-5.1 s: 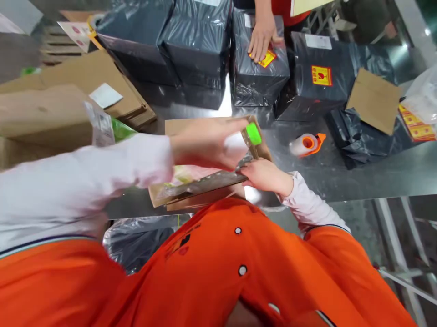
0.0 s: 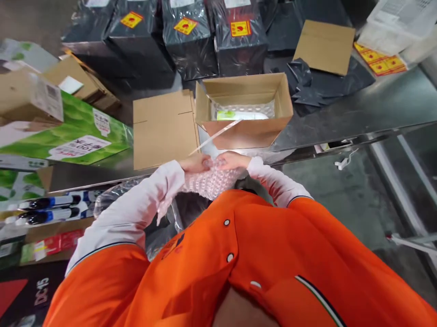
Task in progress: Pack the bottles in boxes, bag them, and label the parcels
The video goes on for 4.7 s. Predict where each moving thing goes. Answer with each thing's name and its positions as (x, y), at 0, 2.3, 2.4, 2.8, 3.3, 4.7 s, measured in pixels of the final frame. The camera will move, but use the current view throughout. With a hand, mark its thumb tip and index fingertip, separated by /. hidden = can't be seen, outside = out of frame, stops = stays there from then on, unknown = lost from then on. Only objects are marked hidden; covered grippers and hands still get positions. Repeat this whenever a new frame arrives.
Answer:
bubble wrap sheet: (205, 183) (229, 62) (227, 100) (232, 98) (236, 114) (247, 114)
right hand: (217, 169)/(219, 166) (246, 88)/(237, 24) (244, 107)/(234, 61) (255, 127)/(254, 110) (256, 134)/(244, 111) (272, 92)/(276, 89)

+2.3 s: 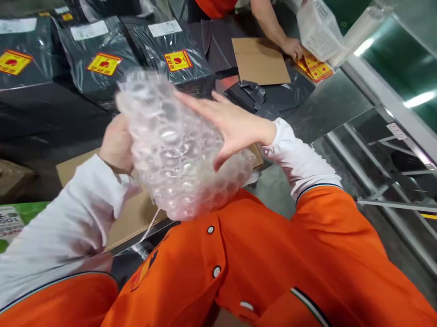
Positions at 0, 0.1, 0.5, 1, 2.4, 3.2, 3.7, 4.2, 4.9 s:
narrow cardboard box: (251, 156) (251, 156) (251, 156) (251, 156) (251, 156) (201, 159) (200, 153) (211, 156) (207, 158)
bubble wrap sheet: (181, 150) (191, 167) (195, 161) (204, 164) (217, 162) (201, 147) stops
thin white tape strip: (149, 229) (149, 229) (149, 229) (149, 229) (149, 229) (149, 229) (149, 229) (149, 229) (149, 192)
right hand: (210, 159)/(177, 97) (214, 168)/(185, 124) (230, 173)/(223, 152) (232, 175)/(212, 150) (238, 136)/(240, 129) (219, 165)/(232, 157) (230, 168)/(239, 156) (229, 161)/(248, 141) (172, 187)/(166, 188)

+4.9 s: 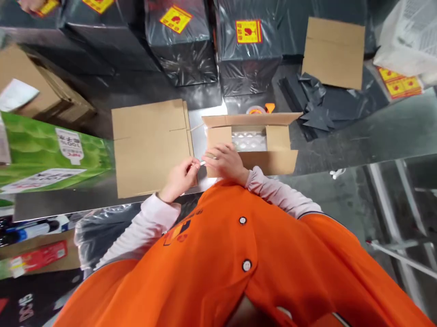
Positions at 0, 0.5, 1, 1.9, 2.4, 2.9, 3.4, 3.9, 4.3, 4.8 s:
narrow cardboard box: (250, 147) (249, 145) (249, 144) (248, 146) (249, 145) (245, 143) (246, 145) (247, 144) (247, 144) (241, 152)
thin white tape strip: (199, 164) (180, 153) hidden hidden hidden hidden hidden hidden hidden hidden
left hand: (199, 165)/(195, 171) (163, 145)/(153, 163) (160, 203)/(150, 218) (196, 130)/(187, 138) (259, 141)/(256, 147) (260, 143)/(257, 141) (224, 145)/(218, 142) (249, 134)/(242, 135) (256, 122)/(248, 119) (243, 165)/(243, 135)
right hand: (205, 163)/(199, 161) (213, 150)/(225, 162) (223, 137)/(230, 119) (228, 163)/(226, 157) (241, 166)/(242, 164) (236, 142)/(246, 127) (233, 148)/(245, 142) (237, 155)/(240, 147) (235, 155)/(240, 148) (245, 151)/(246, 138)

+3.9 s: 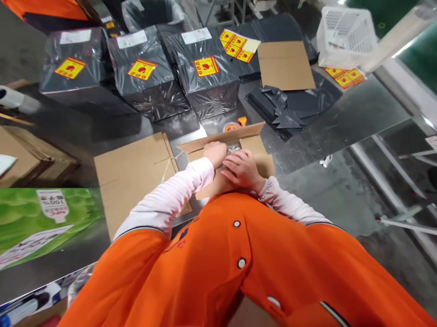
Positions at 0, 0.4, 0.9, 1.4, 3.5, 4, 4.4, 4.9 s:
narrow cardboard box: (228, 159) (227, 159) (225, 167) (223, 161) (227, 159) (233, 154) (231, 157) (225, 162)
orange tape dispenser with clear tape: (234, 126) (234, 126) (234, 126) (234, 126) (218, 109) (242, 121) (257, 128) (246, 138)
left hand: (227, 150)/(222, 152) (227, 139)/(222, 137) (229, 179)/(223, 152) (221, 183)/(211, 159) (217, 124)/(210, 105) unknown
right hand: (221, 172)/(222, 163) (219, 172)/(222, 164) (227, 166)/(226, 154) (223, 156)/(218, 142) (206, 165)/(202, 150) (209, 163)/(203, 151) (208, 164)/(204, 150) (202, 174)/(200, 158)

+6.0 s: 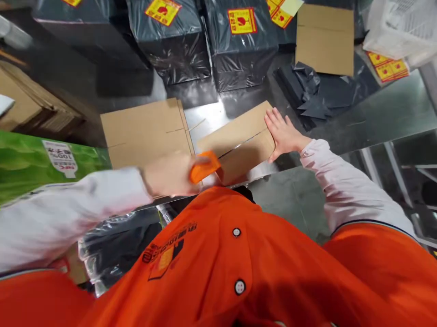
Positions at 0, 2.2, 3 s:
narrow cardboard box: (236, 145) (240, 147) (234, 135)
orange tape dispenser with clear tape: (203, 170) (333, 112) (186, 172)
left hand: (195, 185)/(208, 163) (325, 128)/(318, 130) (199, 173)/(188, 162)
right hand: (262, 158)/(264, 117) (223, 182)/(220, 151) (180, 113)/(191, 93)

